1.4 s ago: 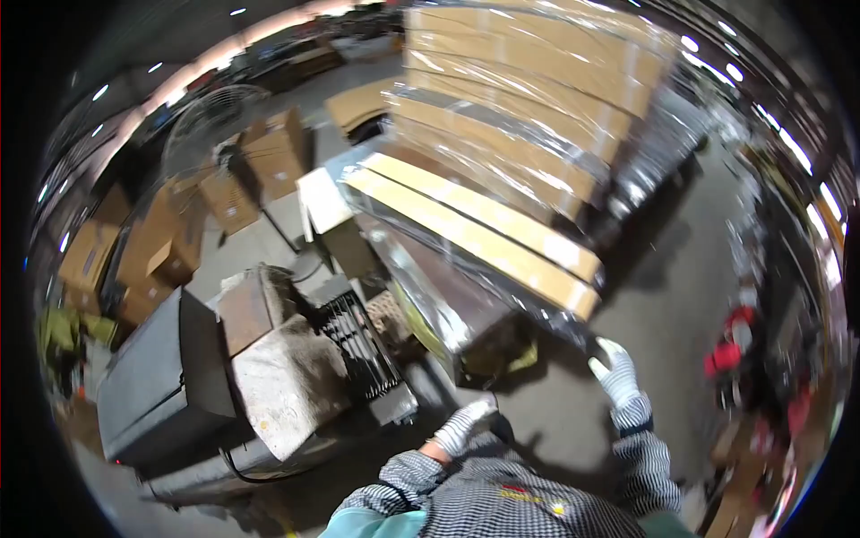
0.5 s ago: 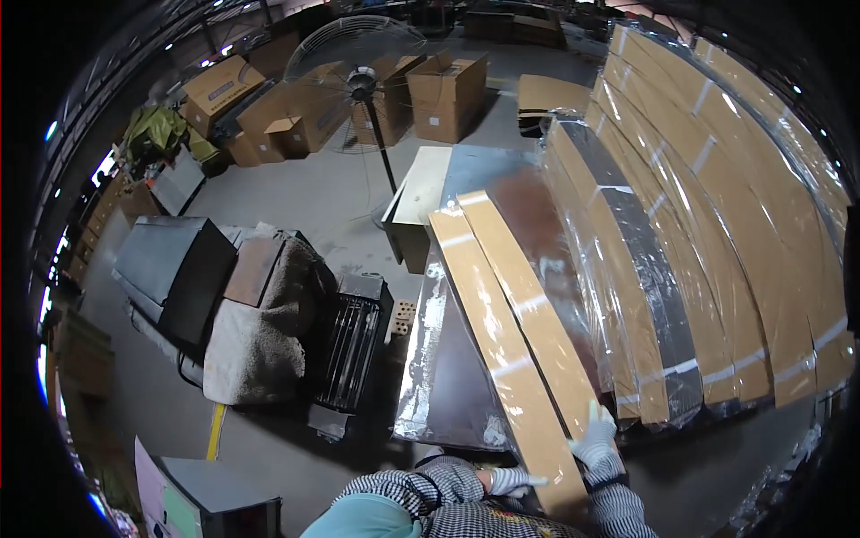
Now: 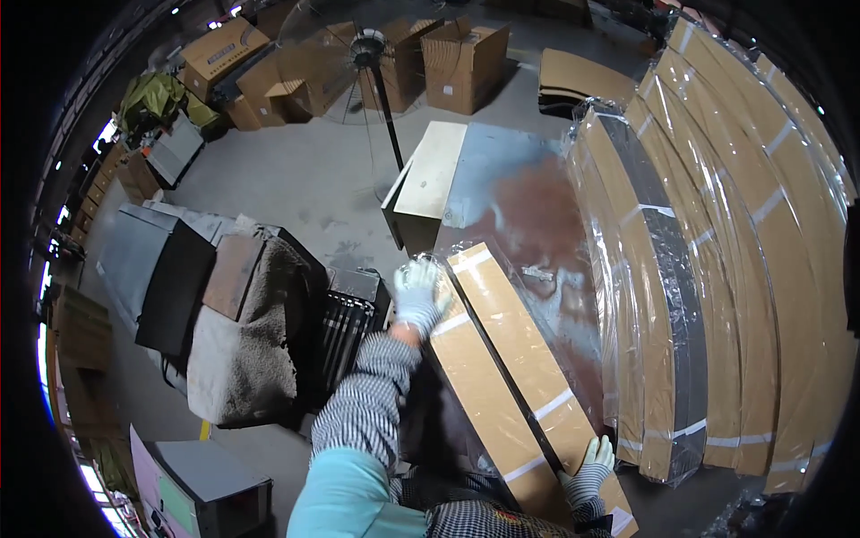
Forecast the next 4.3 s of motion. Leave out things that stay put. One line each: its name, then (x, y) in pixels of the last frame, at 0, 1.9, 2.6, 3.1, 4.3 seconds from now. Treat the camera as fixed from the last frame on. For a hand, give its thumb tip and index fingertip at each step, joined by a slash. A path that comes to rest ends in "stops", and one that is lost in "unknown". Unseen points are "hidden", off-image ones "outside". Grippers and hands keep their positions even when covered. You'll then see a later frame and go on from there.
long plastic-wrapped cardboard pack: (494, 424) (496, 398) (438, 471) (361, 445) (314, 409)
long plastic-wrapped cardboard pack: (544, 390) (542, 374) (482, 401) (411, 377) (370, 355)
left hand: (449, 294)/(430, 267) (519, 452)/(497, 432) (477, 494)/(479, 472) (393, 459)/(415, 444) (345, 425)/(367, 414)
right hand: (558, 475)/(595, 439) (564, 475)/(586, 433) (515, 468)/(528, 421) (422, 432)/(418, 383) (365, 395)/(361, 352)

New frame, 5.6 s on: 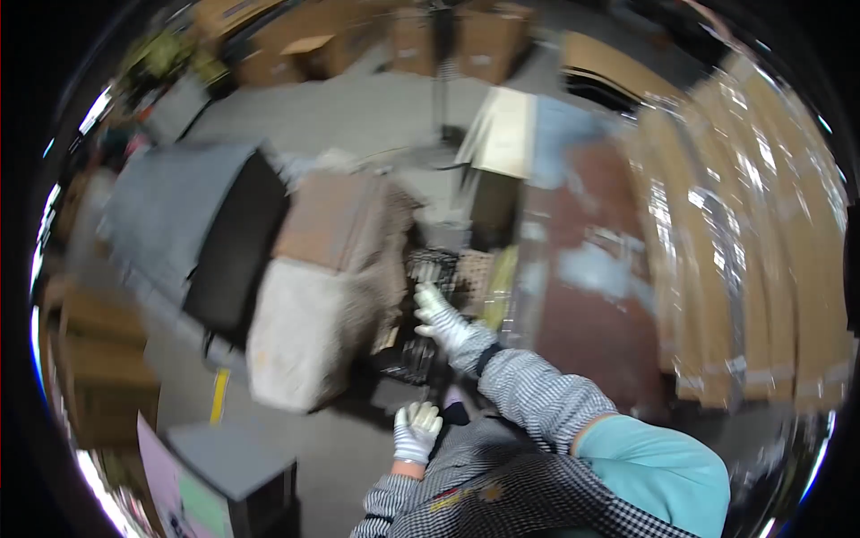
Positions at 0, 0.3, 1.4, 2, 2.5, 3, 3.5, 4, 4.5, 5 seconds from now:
long plastic-wrapped cardboard pack: (712, 249) (712, 249) (637, 311) (608, 327) (595, 354) (511, 383) (479, 363) (452, 349) stops
long plastic-wrapped cardboard pack: hidden (702, 265) (700, 282) (651, 313) (634, 336) (564, 355) (497, 328) (466, 318) (463, 317) (457, 315)
left hand: (398, 409)/(415, 403) (447, 377)/(462, 379) (603, 407)/(605, 398) (613, 426)/(568, 415) (604, 421)/(587, 413) (562, 441)/(546, 428) (500, 391)/(500, 383) (453, 373)/(459, 368) (442, 372)/(456, 364) (427, 369)/(445, 360)
right hand: (431, 299)/(421, 286) (598, 336)/(619, 310) (679, 385)/(707, 358) (631, 408)/(665, 382) (620, 428)/(654, 398) (609, 436)/(623, 397) (558, 392)/(566, 340) (514, 368)/(512, 317) (499, 366)/(502, 314) (484, 359)/(485, 304)

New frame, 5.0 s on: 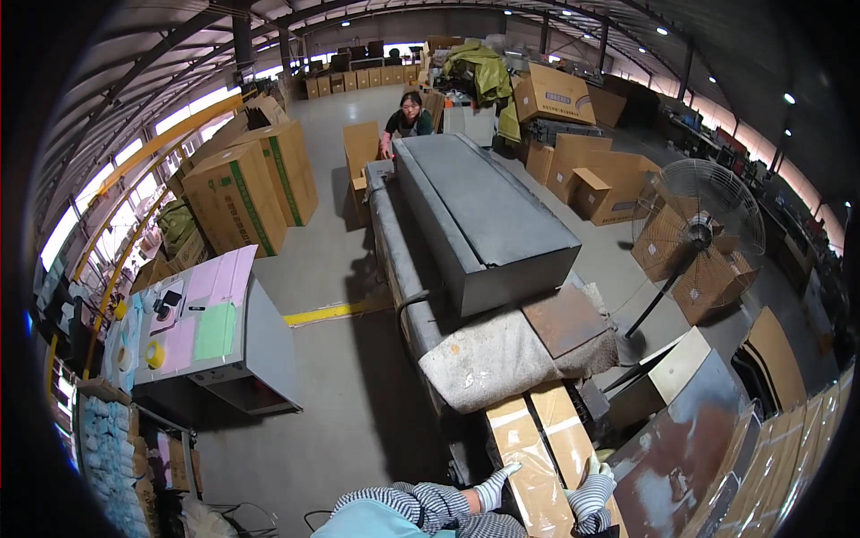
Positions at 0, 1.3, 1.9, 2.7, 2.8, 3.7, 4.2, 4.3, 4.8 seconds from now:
long plastic-wrapped cardboard pack: hidden hidden hidden (756, 522) (746, 512) outside (570, 530) (562, 526) (537, 499)
long plastic-wrapped cardboard pack: hidden hidden hidden hidden hidden outside (604, 537) (601, 532) (582, 495)
left hand: (515, 464)/(520, 472) (460, 468)/(471, 477) (620, 530)/outside unknown
right hand: (558, 490)/(595, 457) (545, 402)/(554, 393) unknown

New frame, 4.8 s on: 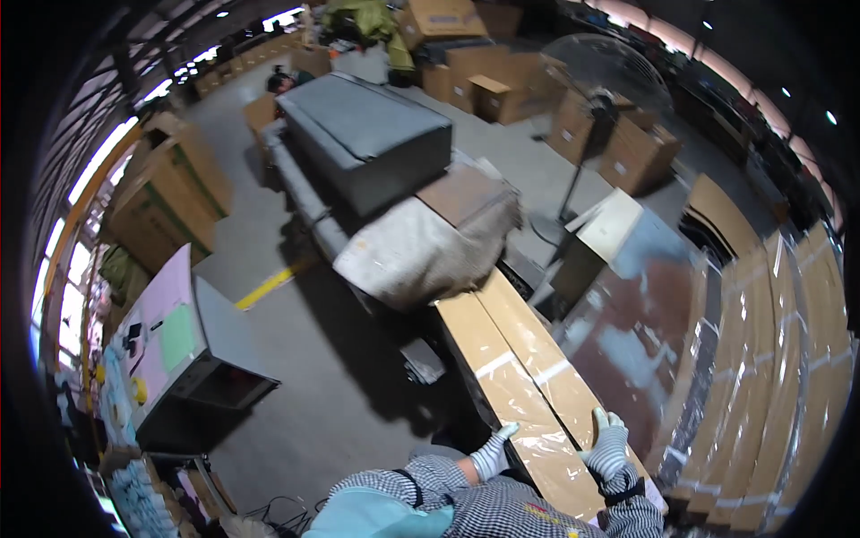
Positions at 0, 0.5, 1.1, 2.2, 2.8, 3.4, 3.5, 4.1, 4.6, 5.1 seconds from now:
long plastic-wrapped cardboard pack: (508, 383) (502, 352) (499, 348) (522, 393) (567, 409) (565, 406) (570, 403) (575, 416) stops
long plastic-wrapped cardboard pack: (554, 370) (544, 332) (544, 329) (565, 386) (600, 404) (605, 382) stops
left hand: (516, 425)/(532, 427) (505, 377)/(507, 395) (499, 365)/(512, 369) (517, 429)/(532, 431) (558, 474)/(550, 468) (563, 475)/(557, 473) (563, 475)/(558, 475) (568, 481)/(567, 482) (563, 480)/(560, 474) (565, 480)/(567, 473)
right hand: (572, 455)/(601, 411) (565, 402)/(582, 365) (553, 395)/(579, 354) (572, 457)/(601, 418) (584, 504)/(627, 480) (592, 499)/(632, 477) (592, 501)/(632, 476) (592, 497)/(629, 480) (590, 497)/(628, 477) (598, 496)/(629, 479)

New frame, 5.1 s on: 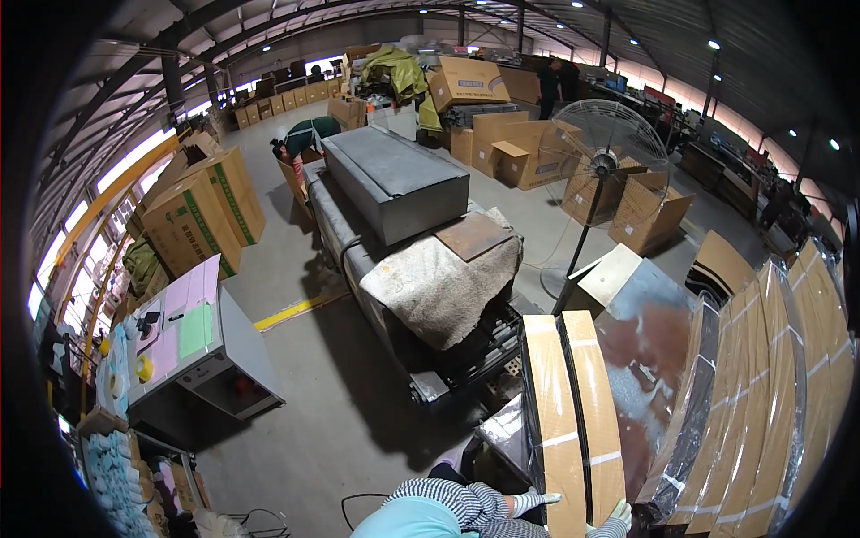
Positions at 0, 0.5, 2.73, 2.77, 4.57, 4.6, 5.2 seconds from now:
long plastic-wrapped cardboard pack: (556, 420) (541, 425) (496, 330) (496, 330) hidden hidden hidden
long plastic-wrapped cardboard pack: (598, 410) (581, 414) (524, 309) (524, 309) hidden hidden hidden
long plastic-wrapped cardboard pack: (782, 383) hidden (788, 396) (788, 397) (590, 423) (592, 428) (524, 420)
long plastic-wrapped cardboard pack: hidden hidden (762, 404) (762, 404) (626, 435) (627, 441) (568, 423)
left hand: (554, 499)/(557, 495) (548, 498)/(534, 489) (674, 464)/(672, 475) (689, 471)/(687, 480) (537, 517)/(541, 517) (542, 510)/(543, 519) (523, 498)/(512, 487)
right hand: (589, 522)/(622, 504) (566, 524)/(610, 493) unknown

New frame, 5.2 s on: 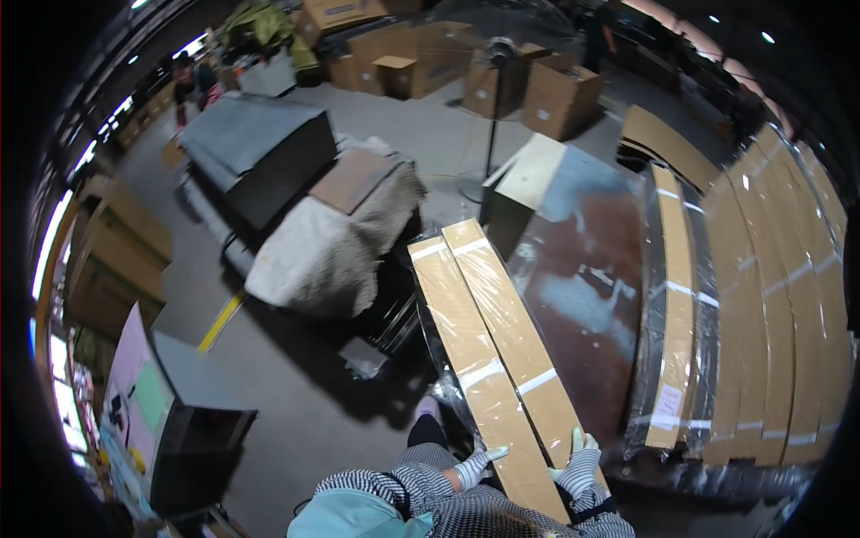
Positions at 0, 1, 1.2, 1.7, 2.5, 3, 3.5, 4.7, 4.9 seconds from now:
long plastic-wrapped cardboard pack: (477, 370) (440, 328) (436, 326) (413, 353) (423, 300) hidden hidden hidden hidden
long plastic-wrapped cardboard pack: (527, 356) (458, 295) (460, 294) (448, 313) (454, 268) hidden hidden hidden hidden
long plastic-wrapped cardboard pack: (675, 303) (675, 303) (675, 303) (675, 303) (680, 309) (597, 320) (597, 321) (578, 366) (564, 372)
long plastic-wrapped cardboard pack: (690, 311) (690, 311) (690, 311) (690, 311) (690, 311) (690, 311) (679, 306) (640, 363) (619, 363)
left hand: (505, 451)/(492, 437) (453, 352)/(462, 357) (449, 348)/(459, 354) (396, 340)/(413, 337) (545, 407)/(541, 402) (554, 433)/(531, 401) (560, 433)/(537, 403) (557, 457)/(555, 458) (549, 457)/(545, 449)
right hand: (547, 473)/(578, 431) (509, 369)/(514, 323) (502, 366)/(512, 318) (452, 343)/(461, 307) (622, 432)/(667, 419) (647, 420)/(666, 410) (630, 411)/(667, 391) (580, 475)/(625, 456) (572, 469)/(612, 447)

